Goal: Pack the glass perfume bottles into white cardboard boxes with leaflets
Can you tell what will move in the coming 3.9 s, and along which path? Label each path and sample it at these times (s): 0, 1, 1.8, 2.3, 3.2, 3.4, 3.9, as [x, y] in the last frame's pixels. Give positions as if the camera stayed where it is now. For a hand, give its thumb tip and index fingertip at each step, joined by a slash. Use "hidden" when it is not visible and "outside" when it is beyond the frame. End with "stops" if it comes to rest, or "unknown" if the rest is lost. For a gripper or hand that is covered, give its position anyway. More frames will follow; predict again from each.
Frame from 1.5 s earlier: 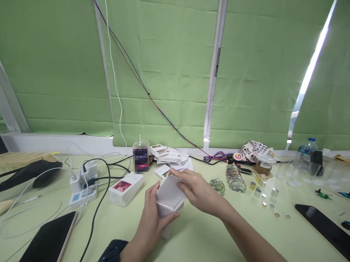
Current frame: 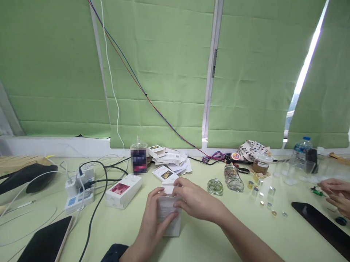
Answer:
white box with green picture: [170, 216] [181, 201] stops
small perfume spray pump: hidden [269, 202] [217, 174] stops
left hand: [172, 209]/[167, 195] [175, 212]/[181, 205] stops
right hand: [175, 204]/[172, 202] [274, 204]/[271, 201] [218, 173]/[217, 174] [216, 173]/[214, 176] [216, 175]/[215, 175] [216, 176]/[215, 174] [244, 183]/[242, 181]

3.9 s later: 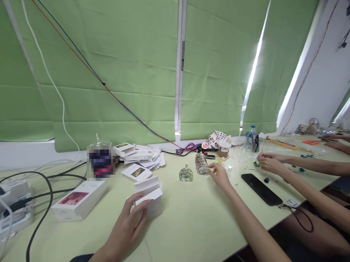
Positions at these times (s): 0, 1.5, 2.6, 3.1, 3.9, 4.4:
round glass perfume bottle: [186, 175] [186, 175] [206, 177] stops
small metallic bottle cap: hidden hidden hidden hidden [223, 178] [215, 167]
right hand: [209, 170]/[208, 168] [204, 179]/[199, 176] [205, 174]/[202, 171] [222, 166]/[222, 167] [225, 179]/[223, 180] [213, 167]/[214, 168]

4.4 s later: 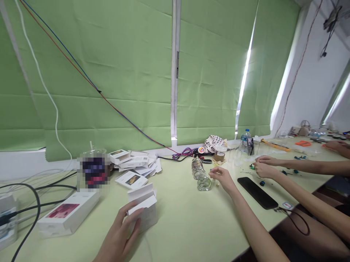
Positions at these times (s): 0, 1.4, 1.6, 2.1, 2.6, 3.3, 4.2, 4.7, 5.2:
round glass perfume bottle: [204, 183] [204, 183] [204, 183] [204, 183] [204, 183] [202, 185] [200, 186] [197, 188] [197, 188]
small metallic bottle cap: [211, 172] [204, 174] [204, 174] [203, 174] [204, 175] [201, 177] hidden hidden hidden
right hand: [209, 172]/[210, 173] [203, 174]/[205, 175] [202, 173]/[206, 176] [202, 173]/[206, 174] [202, 175]/[205, 172] [199, 177]/[203, 174] [207, 186]/[202, 184] [202, 186]/[200, 185] [198, 175]/[195, 168]

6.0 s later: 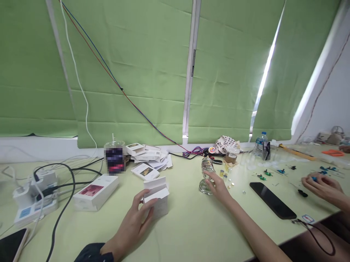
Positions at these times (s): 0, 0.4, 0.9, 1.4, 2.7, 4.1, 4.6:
white box with green picture: [157, 200] [158, 200] [157, 202] [155, 207] stops
round glass perfume bottle: [206, 187] [206, 187] [201, 183] [153, 187] hidden hidden hidden
left hand: [149, 209]/[157, 201] [148, 209]/[157, 200] [148, 210]/[157, 201] [147, 214]/[158, 204] [145, 209]/[145, 196] [145, 199]/[145, 189] [150, 199]/[152, 197]
right hand: [206, 179]/[203, 173] [205, 186]/[203, 173] [201, 183]/[200, 170] [156, 188]/[157, 169] [156, 205]/[153, 195] [160, 193]/[161, 191] [161, 197]/[162, 194]

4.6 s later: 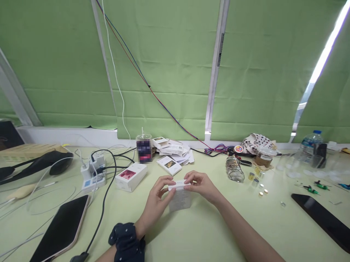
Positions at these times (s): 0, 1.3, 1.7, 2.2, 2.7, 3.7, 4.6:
white box with green picture: [180, 197] [178, 198] [177, 197] [175, 198] [177, 199] [182, 197] [131, 172]
left hand: [175, 188]/[176, 186] [170, 188]/[174, 183] [173, 185]/[178, 181] [172, 186]/[179, 181] [170, 193]/[174, 192] [180, 201]/[182, 188] [122, 181]/[126, 170]
right hand: [185, 188]/[186, 185] [183, 188]/[177, 188] [184, 192]/[173, 189] [179, 199]/[169, 190] [180, 194]/[174, 195] [183, 191]/[184, 188] [188, 180]/[189, 186]

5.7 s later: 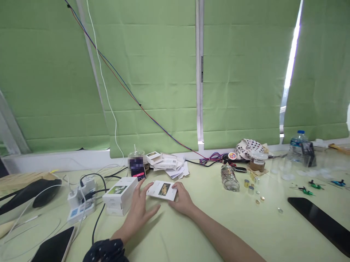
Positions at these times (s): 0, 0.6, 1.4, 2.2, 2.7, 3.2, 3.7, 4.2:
white box with yellow and black picture: [163, 190] [171, 200] [167, 207] [166, 203] [166, 203] [169, 200] [164, 202] [158, 200]
left hand: [156, 202]/[152, 184] [168, 217]/[164, 196] [167, 214]/[169, 204] [166, 224]/[166, 207] [166, 213]/[165, 207] [165, 208]/[161, 201] [172, 217]/[165, 195] [157, 206]/[155, 192]
right hand: [171, 203]/[171, 189] [188, 198]/[185, 188] [178, 214]/[176, 209] [175, 218]/[175, 217] [174, 215]/[175, 216] [177, 201]/[182, 189] [170, 226]/[171, 220] [187, 180]/[187, 177]

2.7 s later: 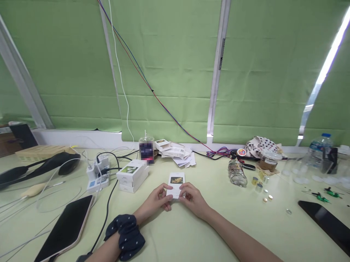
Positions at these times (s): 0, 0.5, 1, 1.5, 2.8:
white box with yellow and black picture: [176, 186] [178, 184] [173, 185] [168, 182] [166, 200]
left hand: [173, 195]/[172, 190] [172, 191]/[169, 185] [179, 200]/[173, 179] [165, 188]/[163, 175] [159, 182]/[164, 176]
right hand: [180, 198]/[181, 199] [184, 186]/[189, 176] [176, 207]/[177, 202] [193, 169]/[193, 166] [186, 158]/[186, 157]

